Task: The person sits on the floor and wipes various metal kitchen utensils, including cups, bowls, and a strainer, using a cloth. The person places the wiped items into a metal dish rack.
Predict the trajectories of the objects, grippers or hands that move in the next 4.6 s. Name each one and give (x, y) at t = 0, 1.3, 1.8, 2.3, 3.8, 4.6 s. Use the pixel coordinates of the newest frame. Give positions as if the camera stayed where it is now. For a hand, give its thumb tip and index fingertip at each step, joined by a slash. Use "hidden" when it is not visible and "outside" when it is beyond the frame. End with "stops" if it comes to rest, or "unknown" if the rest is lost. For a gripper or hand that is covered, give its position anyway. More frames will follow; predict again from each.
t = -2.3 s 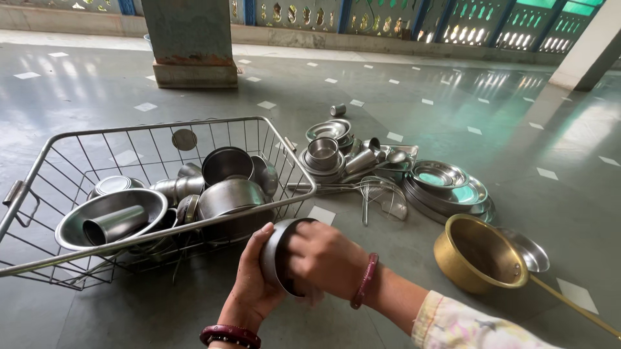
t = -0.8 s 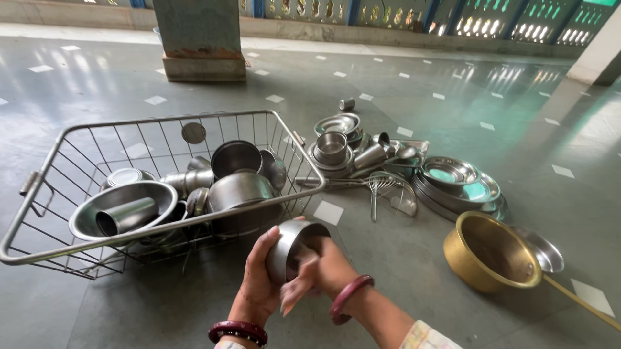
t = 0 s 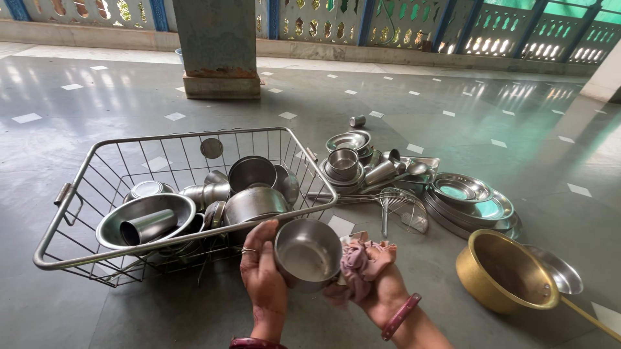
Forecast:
small steel bowl: (308, 254) (307, 248) (317, 267) (323, 262) (332, 269) (326, 272)
pink wiping cloth: (357, 269) (329, 306) (375, 281) (374, 295) (327, 327) (321, 322)
left hand: (266, 241)/(272, 221) (267, 234)/(287, 229) (264, 235)/(287, 244) (292, 240)/(318, 238) (302, 253)/(335, 226) (299, 250)/(321, 233)
right hand: (363, 264)/(343, 254) (331, 262)/(314, 270) (368, 246)/(350, 252) (361, 271)/(354, 272) (331, 286)/(332, 268) (318, 278)/(316, 278)

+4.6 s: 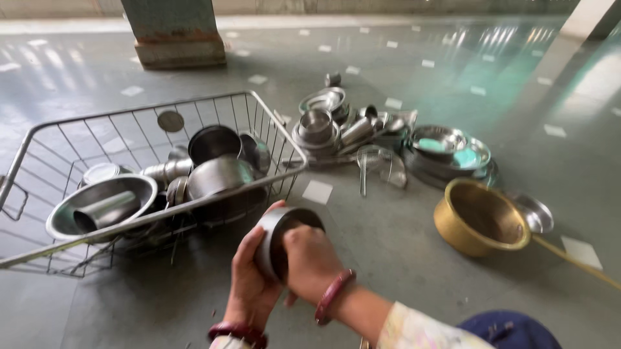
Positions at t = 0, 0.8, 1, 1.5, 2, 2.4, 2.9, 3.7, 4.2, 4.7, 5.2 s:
small steel bowl: (288, 243) (286, 251) (284, 240) (277, 240) (289, 240) (283, 236) (285, 228) (289, 242) (256, 223) (278, 141) (270, 174)
pink wiping cloth: (290, 294) (286, 288) (284, 286) (331, 241) (309, 268) (294, 285) (284, 262) (293, 297) (284, 274) (299, 193) (362, 238)
left hand: (254, 224)/(281, 203) (259, 226)/(283, 208) (244, 220)/(274, 202) (219, 221)/(263, 195) (248, 220)/(274, 199) (247, 219)/(269, 199) (242, 215)/(267, 195) (248, 224)/(278, 211) (200, 217)/(219, 202) (210, 205)/(211, 195) (287, 215)/(290, 205)
right hand: (284, 249)/(282, 250) (287, 255)/(293, 231) (278, 255)/(275, 252) (336, 211)/(331, 202) (294, 254)/(294, 244) (274, 253)/(276, 232) (271, 218)/(270, 212) (272, 257)/(271, 240) (270, 256)/(265, 241) (284, 154)/(285, 145) (355, 209)/(357, 203)

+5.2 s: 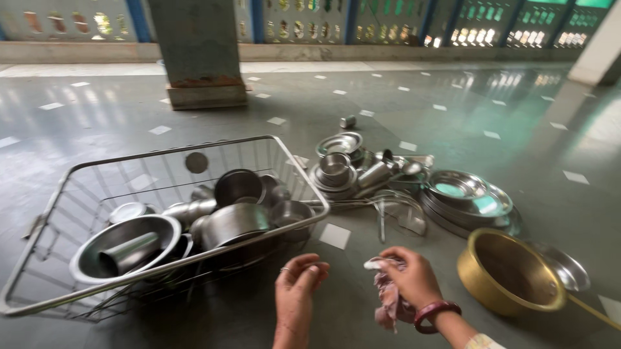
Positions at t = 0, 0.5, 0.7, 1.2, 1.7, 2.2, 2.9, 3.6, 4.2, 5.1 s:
pink wiping cloth: (390, 296) (458, 268) (492, 260) (476, 267) (456, 268) (443, 275) outside (353, 347) (382, 315) (353, 348)
perforated steel skimmer spoon: (381, 219) (381, 219) (381, 219) (394, 226) (380, 232) (372, 280) (373, 315) (375, 314) (354, 326) (355, 304)
left hand: (313, 268)/(316, 258) (441, 268)/(437, 262) (471, 268)/(465, 263) (416, 237)/(405, 227) (405, 253)/(395, 250) (380, 299)/(371, 294) (326, 315)/(346, 334) (326, 307)/(348, 334) (336, 313)/(345, 331) (328, 295)/(333, 345)
right hand: (382, 263)/(384, 256) (478, 248)/(472, 250) (526, 243)/(516, 245) (499, 247)/(493, 248) (476, 246)/(469, 247) (459, 251)/(443, 255) outside (359, 346)/(353, 336) (384, 306)/(380, 302) (355, 338)/(348, 331)

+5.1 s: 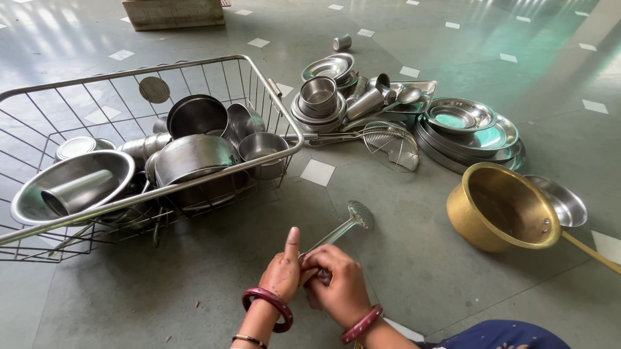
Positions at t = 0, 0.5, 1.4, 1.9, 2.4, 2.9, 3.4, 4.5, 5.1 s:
pink wiping cloth: (316, 281) (371, 245) (322, 262) (307, 279) (342, 268) (324, 274) (315, 278) (349, 244) (315, 262)
perforated steel skimmer spoon: (333, 236) (336, 241) (351, 237) (346, 245) (333, 249) (329, 248) (332, 245) (322, 273) (306, 272)
left hand: (295, 229)/(300, 277) (314, 252)/(304, 254) (302, 243)/(319, 254) (295, 250)/(301, 268) (290, 250)/(294, 265) (287, 253)/(292, 266) (287, 254)/(291, 267) (314, 290)/(310, 299) (311, 285)/(312, 294)
right hand: (320, 272)/(313, 265) (378, 229)/(379, 226) (332, 258)/(323, 247) (318, 274)/(313, 266) (350, 253)/(347, 244) (336, 263)/(328, 249) (327, 274)/(317, 260) (358, 252)/(347, 239) (325, 275)/(317, 265)

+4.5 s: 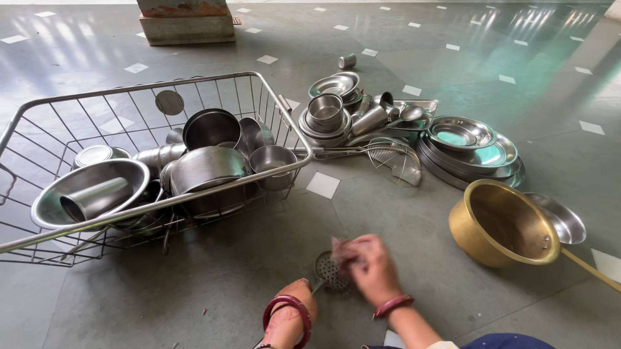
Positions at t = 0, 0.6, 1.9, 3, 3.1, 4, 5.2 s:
pink wiping cloth: (345, 256) (312, 274) (302, 232) (382, 181) (382, 181) (395, 187) (334, 194)
perforated steel skimmer spoon: (318, 285) (303, 284) (185, 138) (103, 135) stops
stack of shallow steel bowls: (325, 126) (325, 126) (325, 126) (325, 126) (325, 126) (347, 154) (325, 223)
straight-sided steel cup: (325, 110) (325, 110) (325, 110) (325, 110) (325, 110) (338, 150) (321, 233)
left hand: (311, 302)/(307, 312) (308, 297)/(309, 306) (168, 161)/(164, 146) (359, 163)/(351, 149) (360, 162)/(352, 152) (355, 179)/(356, 179) (293, 208)/(314, 222)
right hand: (355, 265)/(344, 251) (322, 287)/(314, 277) (315, 229)/(315, 210) (389, 174)/(392, 162) (388, 172)/(391, 162) (403, 178)/(404, 169) (332, 190)/(327, 187)

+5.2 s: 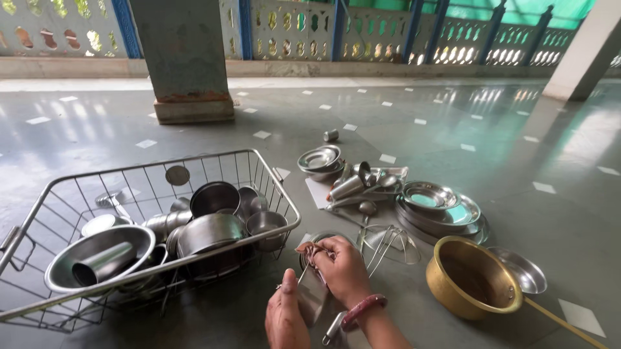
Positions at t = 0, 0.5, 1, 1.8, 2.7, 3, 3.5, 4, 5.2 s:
pink wiping cloth: (314, 258) (287, 273) (313, 318) (351, 277) (315, 325) (290, 297) (340, 272) hidden (287, 321)
straight-sided steel cup: (309, 296) (299, 289) (309, 267) (299, 257) (292, 291) (289, 282) (308, 300) (299, 305) (292, 296)
left hand: (283, 272)/(301, 284) (278, 267)/(293, 282) (262, 274)/(269, 272) (254, 274)/(271, 269) (233, 280)/(252, 282) (263, 277)/(271, 253) (281, 280)/(308, 285) (277, 288)/(292, 282) (259, 275)/(285, 279)
right hand: (312, 254)/(309, 252) (292, 272)/(289, 263) (328, 270)/(302, 267) (372, 239)/(357, 235) (304, 269)/(291, 267) (296, 260)/(286, 259) (309, 324)/(302, 314) (294, 324)/(296, 307) (285, 320)/(276, 299)

